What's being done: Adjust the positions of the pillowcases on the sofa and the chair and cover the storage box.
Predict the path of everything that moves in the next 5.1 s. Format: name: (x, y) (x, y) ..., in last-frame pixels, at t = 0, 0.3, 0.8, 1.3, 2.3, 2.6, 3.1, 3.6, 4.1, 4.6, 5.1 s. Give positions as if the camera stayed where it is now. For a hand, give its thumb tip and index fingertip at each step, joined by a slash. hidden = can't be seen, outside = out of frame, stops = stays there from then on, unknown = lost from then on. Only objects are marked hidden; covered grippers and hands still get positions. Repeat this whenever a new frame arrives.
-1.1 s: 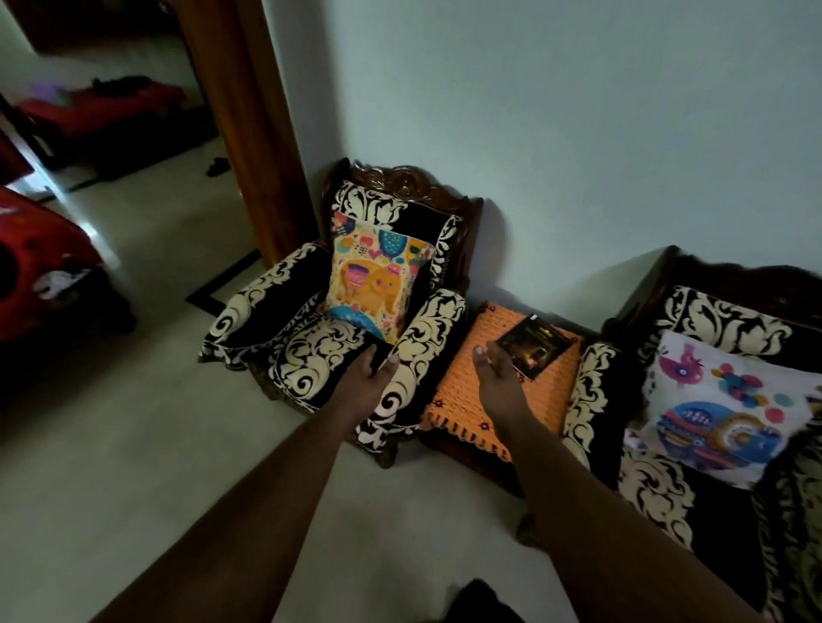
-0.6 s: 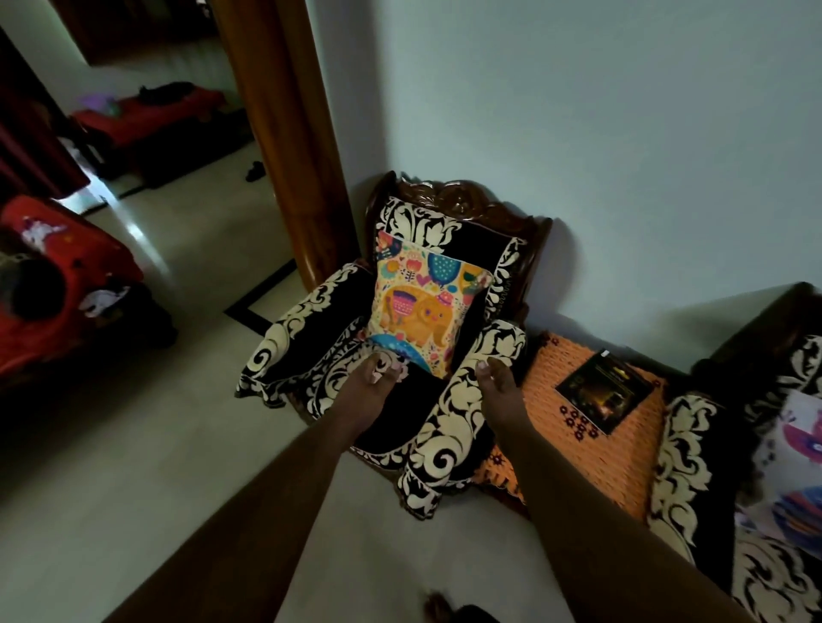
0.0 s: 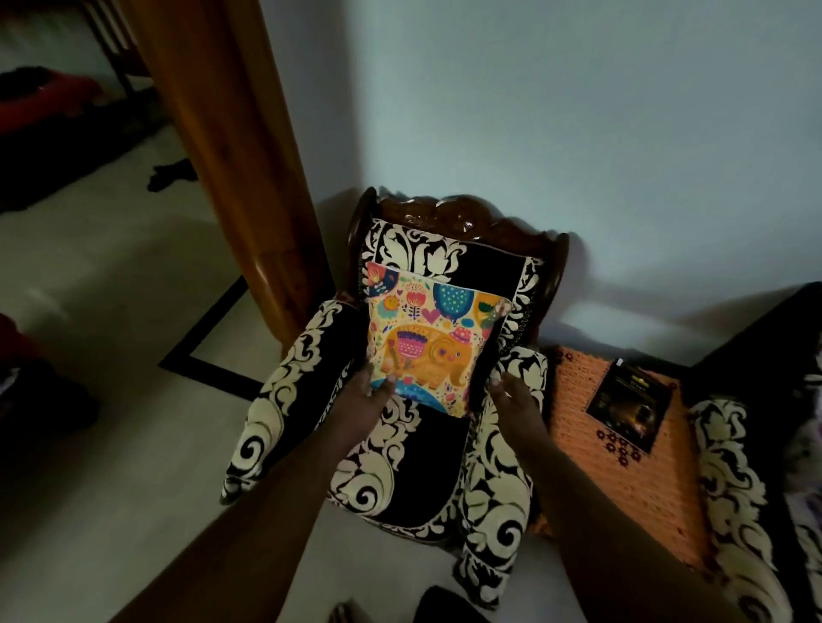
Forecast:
yellow elephant-print cushion: (429, 342) (429, 342) (429, 331) (429, 332) (421, 325) (421, 325) hidden hidden hidden hidden hidden
left hand: (396, 372)/(374, 360) (392, 326)/(377, 317) (396, 287)/(398, 265) (391, 270)/(389, 267) (213, 302)/(198, 304) outside outside unknown
right hand: (494, 380)/(502, 374) (478, 337)/(494, 337) (480, 312)/(498, 292) (497, 306)/(498, 295) (280, 273)/(302, 277) (23, 349)/(66, 330) outside unknown

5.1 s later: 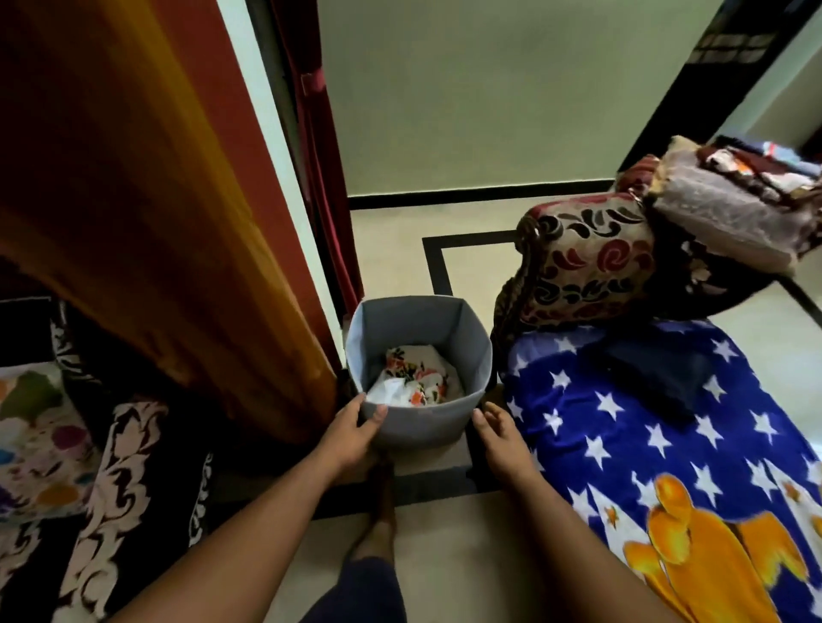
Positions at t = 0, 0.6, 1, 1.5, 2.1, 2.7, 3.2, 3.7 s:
grey fabric storage box with flap lid: (419, 369) (419, 369) (424, 371) (415, 338) (417, 307) (419, 349) (416, 340) (401, 305)
left hand: (386, 406)/(363, 393) (374, 280)/(362, 308) (369, 297)/(358, 292) (381, 286)/(379, 280) (378, 255)/(384, 243) (355, 402)/(343, 374) (381, 374)/(372, 374) (363, 347)/(335, 339)
right hand: (474, 415)/(487, 402) (428, 306)/(434, 305) (430, 295)/(431, 294) (423, 250)/(425, 248) (457, 211)/(451, 236) (469, 424)/(486, 426) (461, 362)/(471, 362) (440, 337)/(462, 325)

